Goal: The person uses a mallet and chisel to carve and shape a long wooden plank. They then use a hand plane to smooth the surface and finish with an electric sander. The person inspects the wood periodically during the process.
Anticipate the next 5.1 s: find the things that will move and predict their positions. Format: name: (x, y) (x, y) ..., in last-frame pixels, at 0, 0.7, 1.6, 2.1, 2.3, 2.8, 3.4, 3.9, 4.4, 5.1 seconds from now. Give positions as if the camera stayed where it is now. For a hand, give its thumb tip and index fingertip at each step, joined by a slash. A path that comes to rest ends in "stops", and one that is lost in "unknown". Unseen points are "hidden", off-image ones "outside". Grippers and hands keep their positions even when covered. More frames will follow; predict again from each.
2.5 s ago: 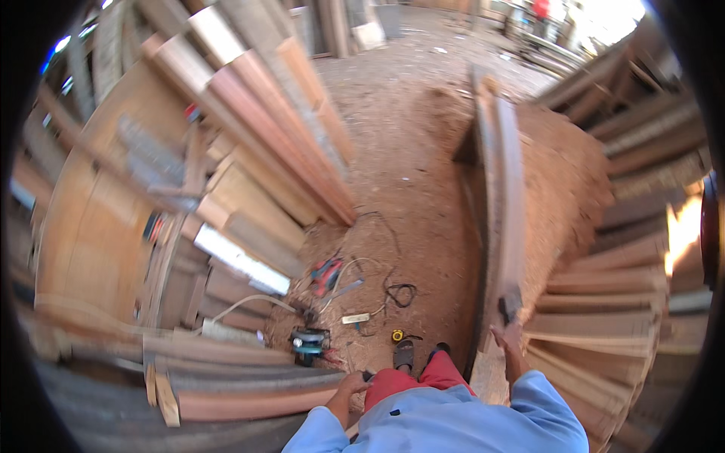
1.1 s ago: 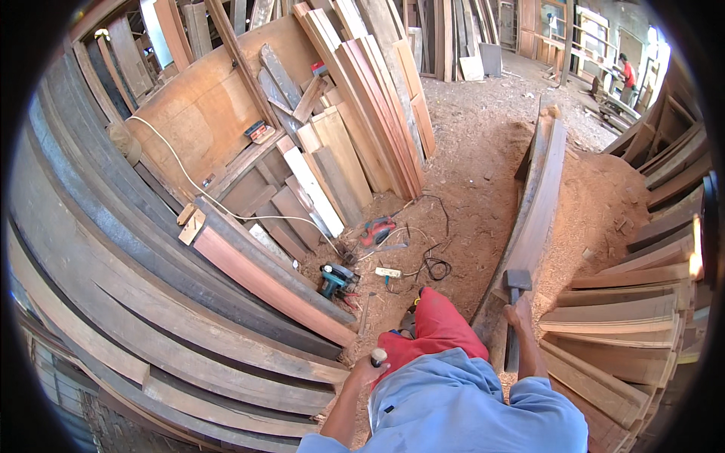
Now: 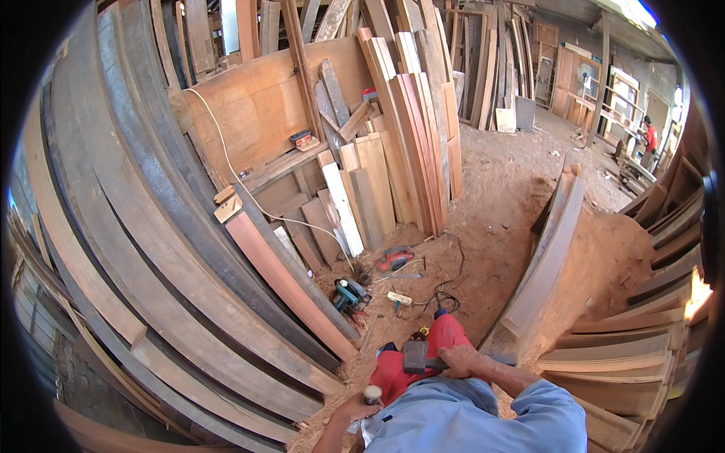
steel hatchet with dark handle (mallet): (431, 361) (455, 367) (536, 347) (525, 373) (515, 382) (489, 381) (576, 322) (630, 327) (628, 322) (628, 318)
wood chisel with pale worn handle end: (370, 398) (388, 387) (424, 379) (441, 360) (485, 299) (493, 344) (533, 288) (534, 286) (544, 296) (544, 296)
left hand: (381, 409)/(380, 407) (396, 402)/(395, 399) (426, 391)/(425, 387) (442, 373)/(443, 366) (497, 314)/(494, 307) (484, 345)/(499, 332) (550, 287)/(543, 287) (548, 278)/(544, 272) (558, 294)/(554, 290) (558, 291)/(554, 289)
right hand: (445, 374)/(446, 358) (454, 384)/(455, 380) (517, 338)/(521, 339) (503, 362)/(508, 365) (495, 371)/(503, 371) (483, 371)/(492, 368) (554, 326)/(562, 326) (608, 317)/(616, 315) (605, 317)/(612, 313) (606, 312)/(614, 309)

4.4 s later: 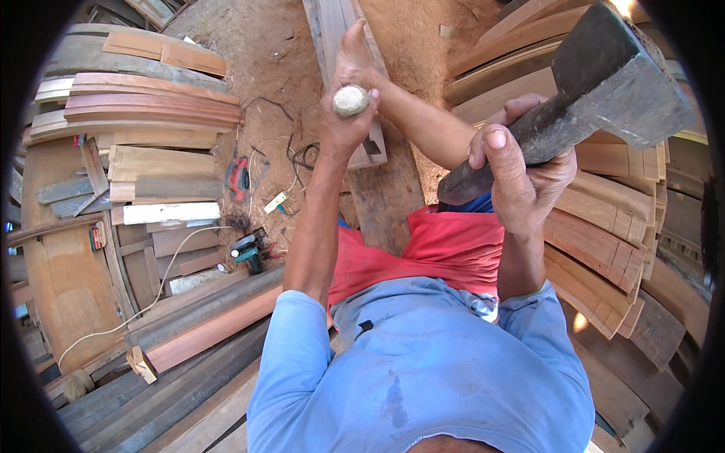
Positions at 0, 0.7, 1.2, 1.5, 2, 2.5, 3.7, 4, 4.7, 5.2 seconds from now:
steel hatchet with dark handle (mallet): (566, 116) (565, 112) (563, 99) (562, 92) (559, 66) (491, 38) (441, 25) outside (437, 214) (436, 218)
wood chisel with pale worn handle end: (357, 116) (360, 109) (360, 106) (352, 106) (354, 104) (353, 106) (354, 113) (366, 108) (336, 121) (337, 117)
left hand: (377, 92)/(364, 92) (374, 85)/(365, 88) (375, 81)/(364, 86) (367, 79)/(356, 86) (371, 81)/(360, 80) (372, 82)/(361, 82) (365, 90)/(360, 88) (381, 89)/(374, 81) (349, 93)/(339, 102) (350, 90)/(340, 98)
right hand: (494, 128)/(508, 104) (491, 120)/(507, 94) (489, 105)/(500, 79) (490, 99)/(501, 73) (500, 59)/(504, 29) outside (430, 51)/(434, 34) unknown

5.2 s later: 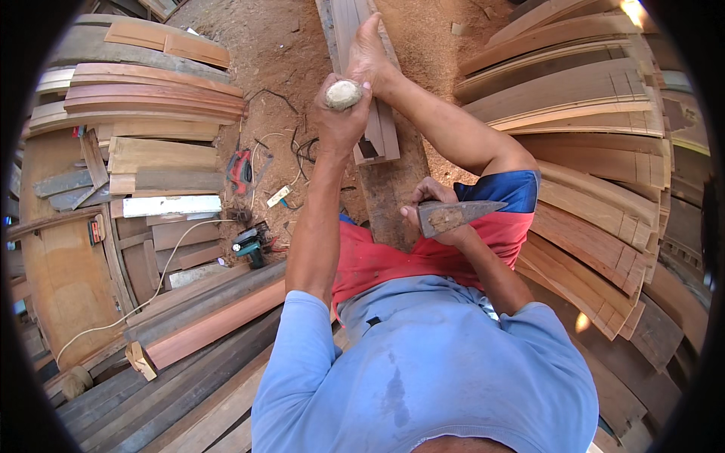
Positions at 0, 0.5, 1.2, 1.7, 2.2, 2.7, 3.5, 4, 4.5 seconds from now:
steel hatchet with dark handle (mallet): (449, 216) (449, 214) (593, 93) (402, 30) (443, 15) (517, 1) (512, 69) (555, 82) (556, 82)
left hand: (366, 85)/(355, 92) (384, 85)/(372, 90) (373, 84)/(362, 91) (376, 85)/(365, 91) (378, 91)/(372, 92) (377, 100)/(370, 97) (366, 90)/(355, 97) (357, 90)/(347, 95) (367, 86)/(359, 89)
right hand: (404, 213)/(418, 203) (409, 213)/(416, 201) (525, 71)/(539, 58) (444, 56)/(456, 43) unknown

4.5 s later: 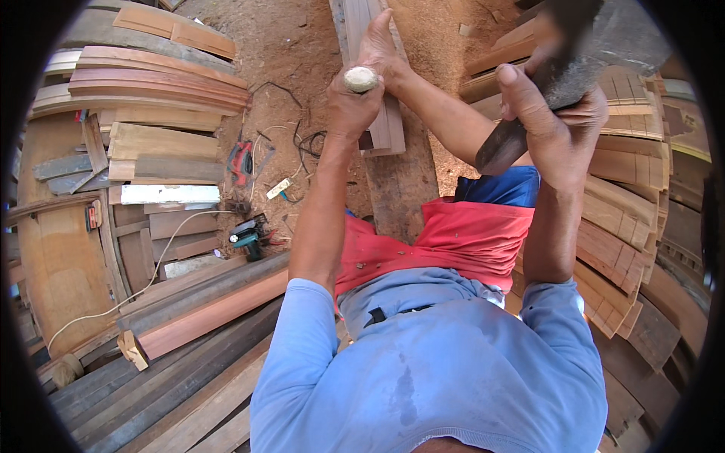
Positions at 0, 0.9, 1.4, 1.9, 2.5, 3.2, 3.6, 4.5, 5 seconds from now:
steel hatchet with dark handle (mallet): (566, 74) (478, 9) (392, 58) (429, 58) (497, 66) (498, 76) (542, 74) (637, 133) (631, 127)
wood chisel with pale worn handle end: (361, 97) (357, 101) (361, 100) (372, 93) (322, 120) (359, 164) (351, 140) (379, 112) (376, 116)
left hand: (380, 77)/(372, 79) (378, 82)/(371, 83) (379, 77)/(374, 76) (384, 78)/(375, 77) (343, 99)/(334, 101) (367, 167)/(368, 156) (366, 144)/(364, 133) (398, 93)/(388, 84) (397, 95)/(383, 93)
right hand: (504, 64)/(517, 84) (442, 10)/outside (425, 77)/(425, 61) unknown

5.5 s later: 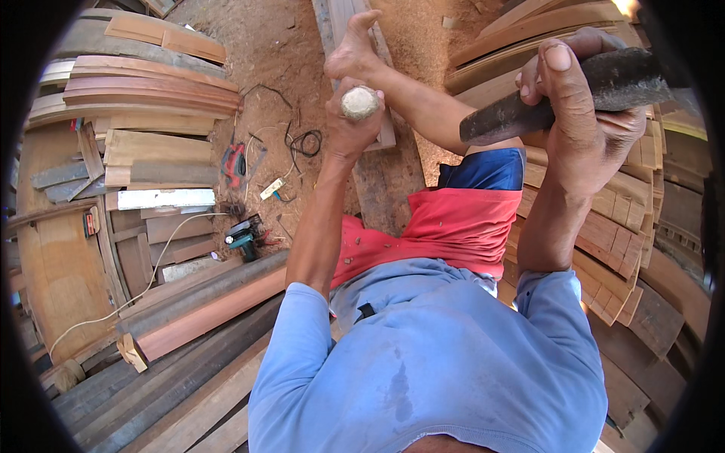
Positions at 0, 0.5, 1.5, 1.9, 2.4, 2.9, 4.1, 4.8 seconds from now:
steel hatchet with dark handle (mallet): (606, 82) (599, 82) (595, 78) (600, 76) (494, 56) hidden (444, 50) (469, 43)
wood chisel with pale worn handle end: (361, 111) (356, 108) (378, 114) (360, 110) (367, 109) (371, 99) (349, 109) (361, 106)
left hand: (380, 92)/(368, 92) (375, 86)/(363, 87) (400, 102)/(387, 98) (383, 93)/(368, 89) (390, 94)/(376, 92) (391, 92)/(381, 87) (365, 90)/(355, 94) (379, 88)/(369, 90)
right hand: (550, 48)/(555, 43) (543, 53)/(546, 47) (529, 53)/(535, 49) (528, 49)/(536, 44) (435, 72)/(447, 75) unknown

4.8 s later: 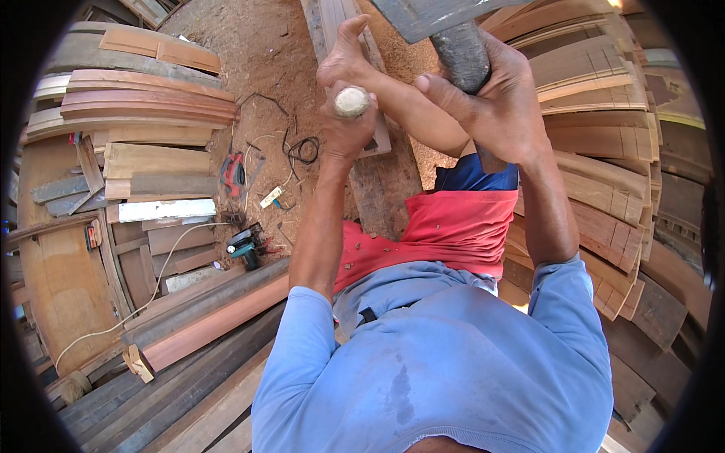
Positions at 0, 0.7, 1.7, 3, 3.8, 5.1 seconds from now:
steel hatchet with dark handle (mallet): (459, 48) (389, 61) (394, 54) (514, 65) (455, 76) (467, 80)
wood chisel with pale worn handle end: (356, 113) (362, 111) (363, 107) (345, 111) (353, 124) (343, 122)
left hand: (373, 94)/(363, 97) (383, 95)/(372, 94) (383, 93)/(373, 89) (363, 87)/(352, 93) (372, 106)/(359, 110) (365, 102)/(351, 107)
right hand: (419, 80)/(424, 43) (407, 92)/(412, 65) (419, 85)/(421, 60) (449, 85)/(468, 90) (417, 98)/(432, 73) (419, 105)/(430, 71)

